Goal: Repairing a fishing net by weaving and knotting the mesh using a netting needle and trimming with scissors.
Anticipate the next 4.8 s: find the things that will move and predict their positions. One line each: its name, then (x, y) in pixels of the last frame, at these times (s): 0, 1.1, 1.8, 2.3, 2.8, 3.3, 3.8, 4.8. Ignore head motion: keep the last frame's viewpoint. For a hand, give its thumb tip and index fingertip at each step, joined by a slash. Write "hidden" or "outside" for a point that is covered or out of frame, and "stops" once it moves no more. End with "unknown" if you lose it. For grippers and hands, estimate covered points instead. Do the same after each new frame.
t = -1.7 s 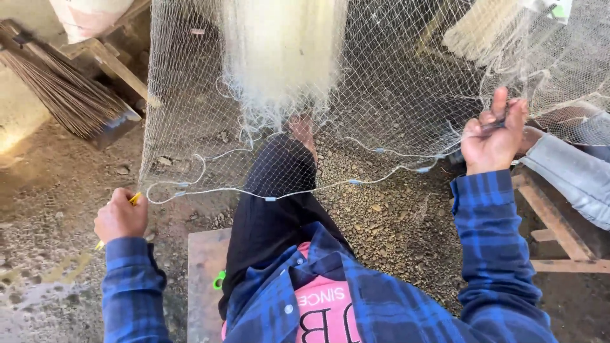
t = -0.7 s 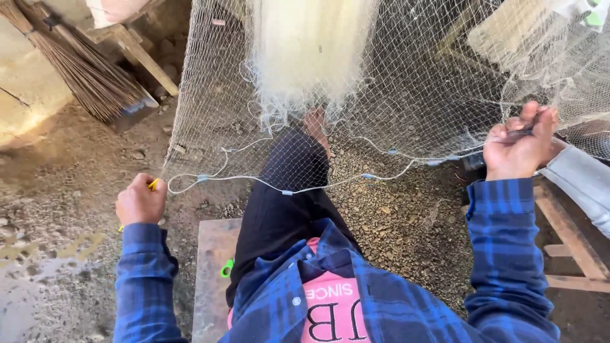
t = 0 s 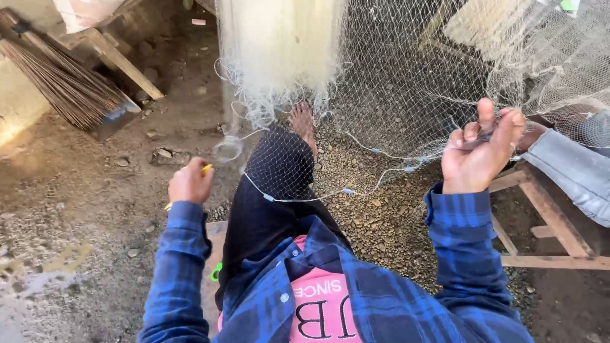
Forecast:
white fishing net: (334, 86) (270, 96) (256, 92) (259, 97) (261, 93) (299, 92) (315, 93) (313, 88)
yellow netting needle: (190, 186) (158, 228) (114, 240) (116, 250) (144, 237) (168, 208) (189, 194) (186, 192)
left hand: (209, 170)/(204, 168) (159, 207)/(158, 209) (151, 227)/(146, 220) (151, 234)/(147, 229) (171, 227)/(171, 223) (192, 203)/(193, 201) (210, 193)/(210, 190) (197, 189)/(192, 189)
right hand: (518, 113)/(506, 116) (368, 89)/(320, 89) (373, 130)/(355, 115) (376, 186)/(375, 179) (415, 13)/(339, 1) (447, 21)/(442, 22) (486, 20)/(479, 28) (506, 29)/(492, 29)

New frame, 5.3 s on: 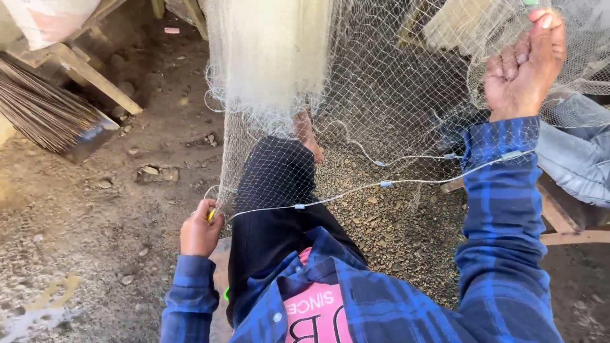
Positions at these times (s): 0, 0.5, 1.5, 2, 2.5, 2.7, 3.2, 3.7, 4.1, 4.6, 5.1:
white fishing net: (334, 95) (338, 87) (333, 72) (335, 66) (330, 61) (327, 58) (326, 46) (329, 46) (329, 49) (329, 46) (326, 58)
yellow netting needle: (212, 214) (217, 211) (217, 195) (213, 193) (198, 185) (197, 185) (200, 184) (204, 187) (201, 186) (209, 188) (214, 189)
left hand: (218, 217)/(215, 207) (220, 214)/(218, 203) (222, 199)/(223, 186) (220, 196)/(219, 184) (202, 191)/(200, 180) (197, 190)/(196, 178) (200, 189)/(199, 176) (205, 191)/(205, 178) (203, 189)/(202, 177) (211, 192)/(212, 179) (220, 191)/(218, 179)
right hand: (548, 21)/(535, 23) (539, 23)/(534, 17) (514, 26)/(502, 25) (477, 45)/(468, 17) (489, 24)/(486, 5) (486, 22)/(482, 6) (503, 14)/(495, 1) (519, 7)/outside (526, 5)/outside outside (544, 7)/(537, 3)

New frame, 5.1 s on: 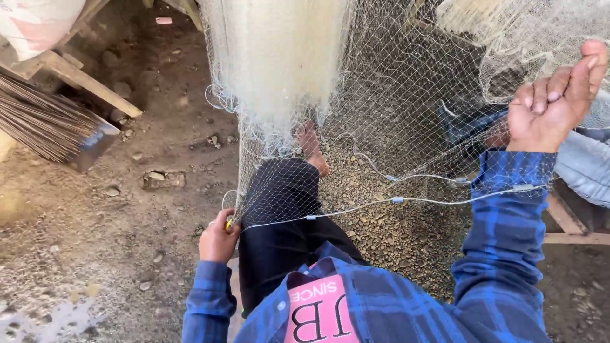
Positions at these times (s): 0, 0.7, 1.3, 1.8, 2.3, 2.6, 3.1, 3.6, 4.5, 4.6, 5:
white fishing net: (343, 100) (337, 100) (338, 92) (324, 97) (327, 103) (324, 102) (330, 102) (329, 91) (326, 84) stops
yellow netting needle: (229, 224) (224, 210) (209, 210) (240, 309) (234, 312) (231, 313) (193, 209) (356, 157) (352, 158) (345, 156) (348, 163)
green-handled scissors: hidden hidden hidden hidden hidden hidden (212, 183) (390, 130) (390, 127) (393, 126) (392, 135)
left hand: (235, 226)/(232, 213) (240, 212)/(237, 191) (220, 219)/(229, 204) (240, 318)/(240, 308) (241, 317)/(239, 300) (240, 322)/(242, 305) (221, 207)/(208, 176) (377, 161)/(389, 127) (371, 153)/(382, 113) (373, 152)/(384, 112) (371, 158)/(386, 120)
right hand: (591, 62)/(583, 56) (520, 109)/(500, 96) (496, 89)/(499, 92) (503, 75)/(451, 70) (466, 81)/(467, 86) (469, 79)/(466, 82) (465, 87)/(460, 92) (472, 93)/(464, 94) (471, 91)/(457, 89) (474, 88)/(454, 92) (474, 91)/(457, 97)

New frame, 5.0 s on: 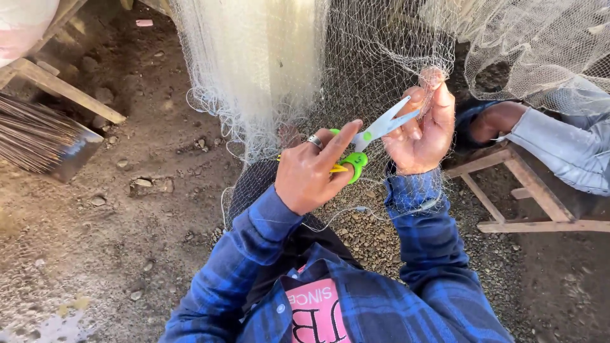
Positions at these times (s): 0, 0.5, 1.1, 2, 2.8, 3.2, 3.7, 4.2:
yellow netting needle: (324, 167) (326, 159) (333, 156) (316, 146) (324, 151) (315, 147) (311, 158) (314, 153)
green-handled scissors: (367, 136) (375, 132) (374, 124) (375, 122) (364, 115) (351, 106) (368, 126) (375, 121)
left hand: (348, 160)/(359, 121) (352, 156)/(367, 116) (353, 150)/(367, 111) (351, 143)/(367, 105) (344, 141)/(361, 105) (329, 139)/(346, 95) (350, 154)/(361, 116) (350, 146)/(368, 111)
right hand: (448, 88)/(429, 95) (446, 91)/(431, 97) (450, 86)/(427, 97) (450, 88)/(429, 103) (446, 88)/(436, 78) (449, 89)/(439, 77) (448, 91)/(443, 89) (454, 88)/(423, 85)

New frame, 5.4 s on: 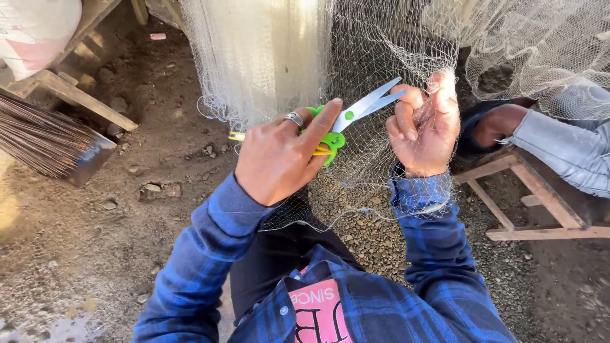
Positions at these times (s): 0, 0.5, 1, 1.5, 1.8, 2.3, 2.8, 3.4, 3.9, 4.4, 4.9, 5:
white fishing net: (305, 81) (302, 73) (300, 76) (304, 84) (310, 98) (310, 98) (311, 92) (308, 79) (271, 89) (240, 118) (216, 121) (218, 118)
yellow netting needle: (282, 144) (264, 131) (265, 138) (262, 147) (183, 212) (195, 257) (202, 287) (268, 133) (183, 155) (190, 175) (159, 188) (157, 188)
green-handled scissors: (348, 115) (342, 109) (340, 116) (333, 119) (194, 190) hidden hidden hidden hidden hidden hidden hidden
left hand: (328, 137)/(341, 101) (303, 125)/(327, 91) (309, 155)/(326, 101) (301, 144)/(314, 107) (206, 212)/(199, 191) (232, 323)/(229, 313) (210, 273)/(207, 277) (297, 107)/(292, 108) (204, 125)/(206, 108) (220, 143)/(226, 136) (192, 157)/(198, 146) (189, 158)/(195, 145)
right hand: (448, 90)/(418, 74) (435, 91)/(430, 96) (432, 92)/(429, 96) (433, 91)/(431, 96) (453, 83)/(442, 80) (456, 80)/(437, 77) (453, 82)/(449, 90) (445, 92)/(437, 94) (382, 167)/(364, 172) (347, 164)/(338, 163) (242, 77)/(219, 60) (234, 79)/(210, 68)

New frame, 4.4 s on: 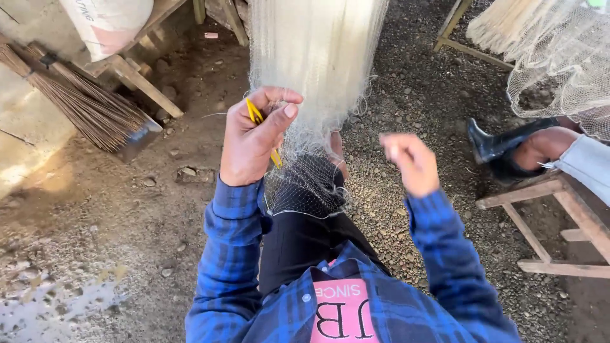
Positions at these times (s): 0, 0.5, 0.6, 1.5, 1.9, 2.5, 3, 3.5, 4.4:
white fishing net: (315, 86) (297, 84) (299, 81) (307, 79) (324, 76) (330, 60) (329, 59) (324, 74) (322, 82)
yellow netting needle: (263, 131) (240, 136) (239, 136) (246, 135) (268, 88) (363, 90) (369, 84) (423, 79) (470, 182)
left hand: (294, 106)/(298, 102) (273, 112)/(276, 105) (270, 113)/(274, 105) (279, 113)/(283, 103) (292, 83)/(272, 52) (380, 89)/(407, 65) (390, 79)/(413, 65) (462, 97)/(467, 94) (509, 201)/(508, 205)
right hand: (391, 155)/(381, 154) (318, 53)/(300, 37) (312, 53)/(290, 44) (320, 78)/(323, 82) (375, 82)/(373, 81) (429, 77)/(424, 78) (435, 79)/(432, 80) (422, 84)/(436, 105) (429, 82)/(423, 85)

